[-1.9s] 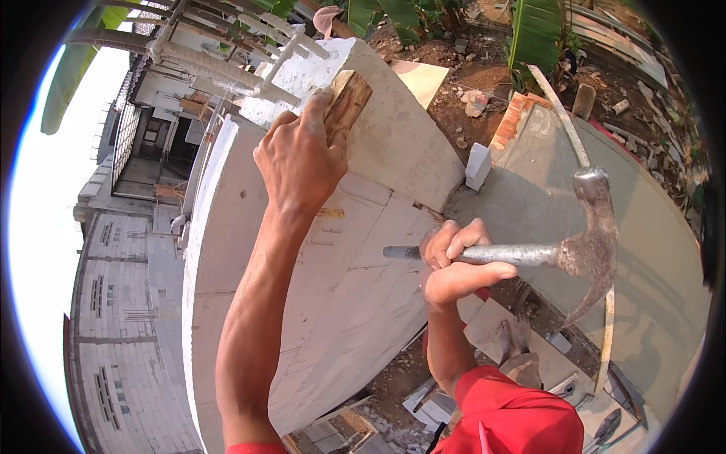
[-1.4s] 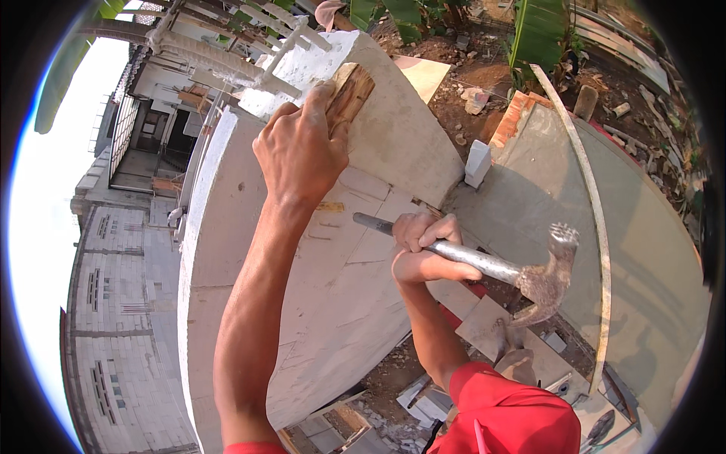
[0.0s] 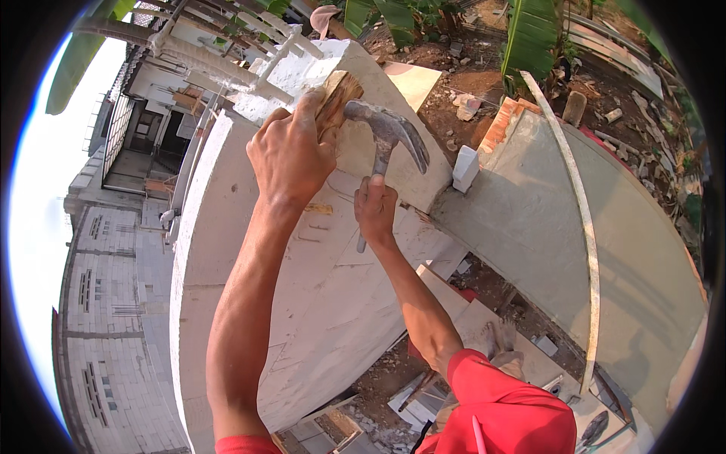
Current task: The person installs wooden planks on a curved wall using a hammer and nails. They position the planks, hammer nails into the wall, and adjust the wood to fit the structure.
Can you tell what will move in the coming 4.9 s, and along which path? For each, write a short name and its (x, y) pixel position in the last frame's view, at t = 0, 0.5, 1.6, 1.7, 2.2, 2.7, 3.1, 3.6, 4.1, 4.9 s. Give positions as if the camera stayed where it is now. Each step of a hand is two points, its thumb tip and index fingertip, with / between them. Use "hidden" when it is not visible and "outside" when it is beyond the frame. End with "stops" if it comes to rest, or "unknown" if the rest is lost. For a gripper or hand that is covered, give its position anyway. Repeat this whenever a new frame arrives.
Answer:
metal claw hammer: (381, 162) (461, 240) (389, 162) (433, 197) (540, 378) (533, 438) (527, 438) (556, 410) (561, 403) (561, 405)
left hand: (322, 134)/(318, 95) (324, 133)/(317, 94) (322, 132)/(317, 94) (316, 128)/(313, 90) (309, 114)/(302, 81) (321, 76)/(303, 61) (481, 277)/(491, 261) (499, 368)/(496, 360) (500, 355)/(493, 348) (506, 353)/(501, 340)
right hand: (407, 196)/(384, 217) (415, 213)/(386, 218) (392, 180)/(387, 210) (419, 208)/(411, 235) (525, 381)/(524, 388) (516, 435)/(508, 439) (508, 436)/(503, 437) (539, 409)/(536, 410) (551, 401)/(553, 401) (542, 402)/(544, 401)

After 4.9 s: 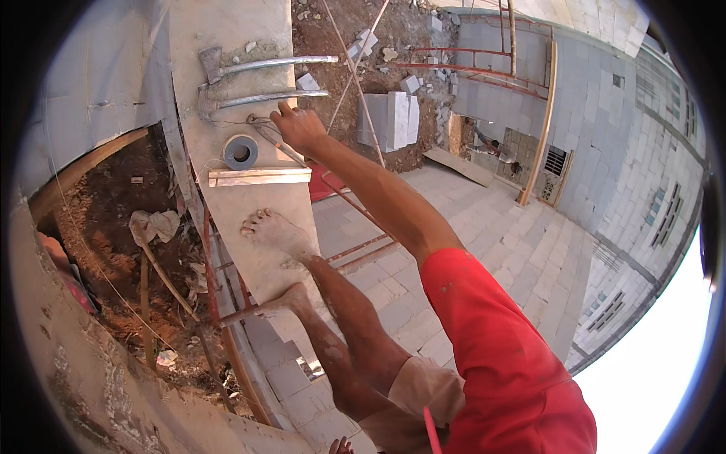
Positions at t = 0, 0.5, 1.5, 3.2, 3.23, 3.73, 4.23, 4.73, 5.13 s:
thin tie wire: (247, 121) (261, 95) hidden hidden hidden hidden hidden outside outside
right hand: (282, 126)/(278, 120) (298, 110)/(299, 103) unknown

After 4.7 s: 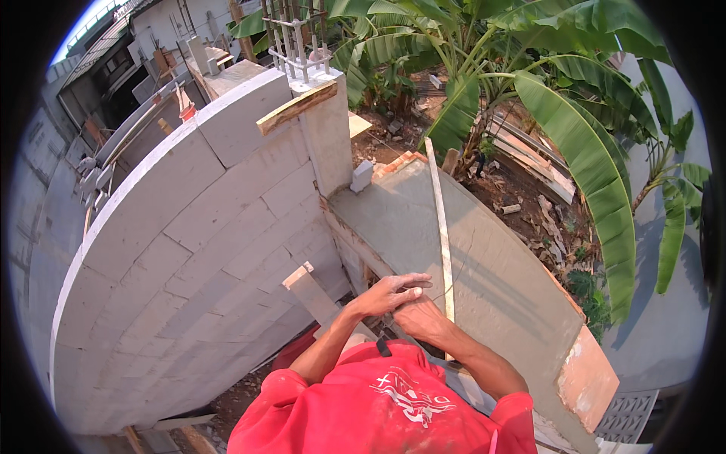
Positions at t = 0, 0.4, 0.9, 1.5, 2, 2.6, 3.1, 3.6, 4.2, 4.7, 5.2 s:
thin tie wire: (429, 297) (397, 275) (409, 277) (396, 289) (408, 293) (427, 298) (420, 306) (422, 310) (425, 299) (427, 302) (422, 298)
left hand: (421, 294)/(428, 278) (400, 267)/(410, 268) (401, 287)/(411, 289) (395, 295)/(394, 295) (401, 291)/(399, 298) (417, 294)/(415, 302) (415, 307)/(412, 315) (404, 312)/(402, 314) (407, 296)/(408, 299) (416, 294)/(419, 297) (413, 295)/(411, 294)
right hand: (399, 320)/(405, 318) (362, 323)/(360, 317) (413, 265)/(413, 260) (405, 290)/(404, 287) (419, 301)/(421, 297) (432, 303)/(438, 302) (426, 306)/(423, 305) (439, 308)/(434, 307) (447, 299)/(448, 298) (444, 300)/(437, 298) (431, 307)/(428, 306)

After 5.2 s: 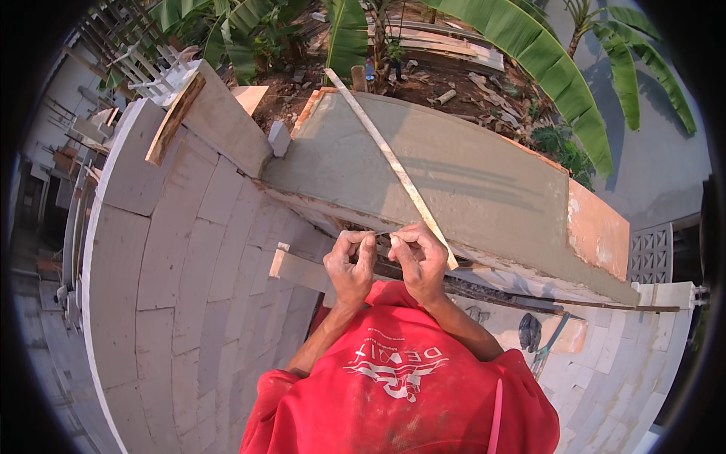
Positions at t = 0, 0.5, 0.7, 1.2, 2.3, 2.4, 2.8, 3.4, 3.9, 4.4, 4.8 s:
thin tie wire: (382, 234) (391, 232) (394, 237) (400, 260) (391, 248) (388, 247) (382, 242) (379, 240) (373, 242) (367, 243) (392, 251)
left hand: (371, 235)/(370, 234) (379, 235)/(377, 226) (381, 241)/(380, 232) (389, 265)/(391, 258) (380, 250)/(379, 251) (377, 247)/(375, 251) (367, 239)/(369, 246) (367, 240)/(364, 245) (366, 238)/(364, 240) (364, 249)/(358, 243) (389, 260)/(381, 256)
right hand: (397, 238)/(394, 238) (402, 233)/(405, 228) (404, 235)/(407, 234) (407, 249)/(407, 251) (405, 251)/(404, 246) (403, 252)/(404, 248) (395, 245)/(399, 243) (391, 245)/(391, 237) (381, 242)/(376, 240) (372, 238)/(371, 234) (401, 249)/(399, 244)

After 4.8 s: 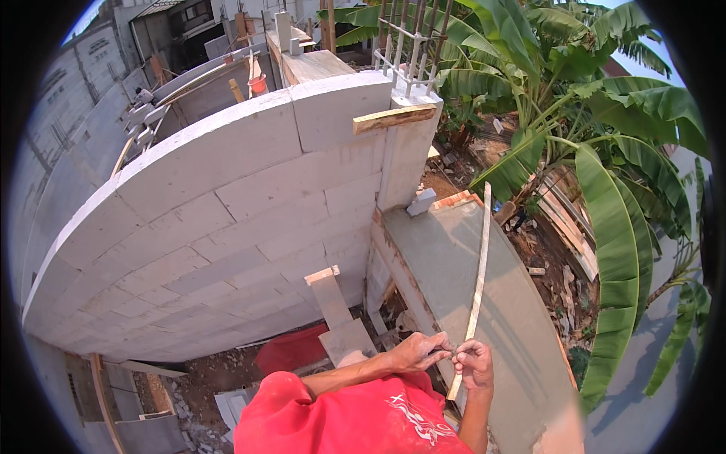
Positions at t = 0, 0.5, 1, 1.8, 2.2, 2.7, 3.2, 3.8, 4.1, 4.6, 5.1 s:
thin tie wire: (454, 352) (456, 336) (449, 316) (440, 313) (445, 311) (438, 319) (435, 323) (449, 327) (452, 343) (456, 337) (455, 333)
left hand: (448, 356)/(444, 349) (449, 330)/(449, 330) (442, 308)/(443, 311) (412, 278)/(415, 282) (410, 284)/(419, 276) (434, 308)/(442, 297) (432, 320)/(439, 294) (442, 327)/(452, 320) (437, 352)/(449, 338) (442, 348)/(450, 336) (446, 343)/(445, 334)
right hand: (460, 355)/(461, 351) (469, 343)/(471, 340) (451, 330)/(449, 321) (470, 337)/(462, 334) (476, 334)/(475, 326) (440, 329)/(440, 323) (439, 334)/(440, 327) (456, 329)/(454, 325) (463, 340)/(457, 332) (470, 340)/(468, 328) (469, 329)/(470, 320)

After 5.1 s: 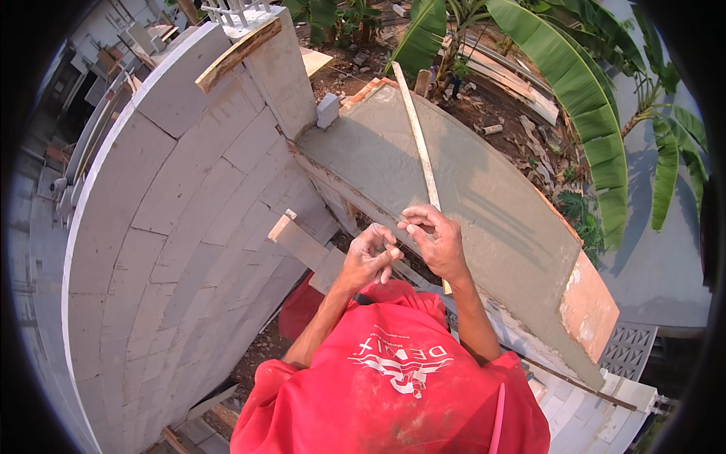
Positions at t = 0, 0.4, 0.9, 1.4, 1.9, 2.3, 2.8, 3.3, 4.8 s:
thin tie wire: (398, 236) (395, 236) (396, 238) (391, 236) (400, 245) (405, 236) (387, 237) (376, 241) (340, 237)
left hand: (396, 250)/(390, 240) (394, 245)/(386, 236) (397, 245)/(390, 238) (374, 230)/(367, 226) (400, 257)/(396, 250) (386, 240)/(379, 237) (384, 237)/(380, 236) (364, 229)/(364, 231) (318, 200)/(337, 221)
right hand: (410, 227)/(407, 216) (410, 232)/(397, 214) (404, 231)/(398, 220) (414, 218)/(416, 217) (396, 226)/(394, 223) (422, 219)/(419, 212) (391, 234)/(389, 227) (401, 260)/(405, 264) (356, 254)/(333, 277)

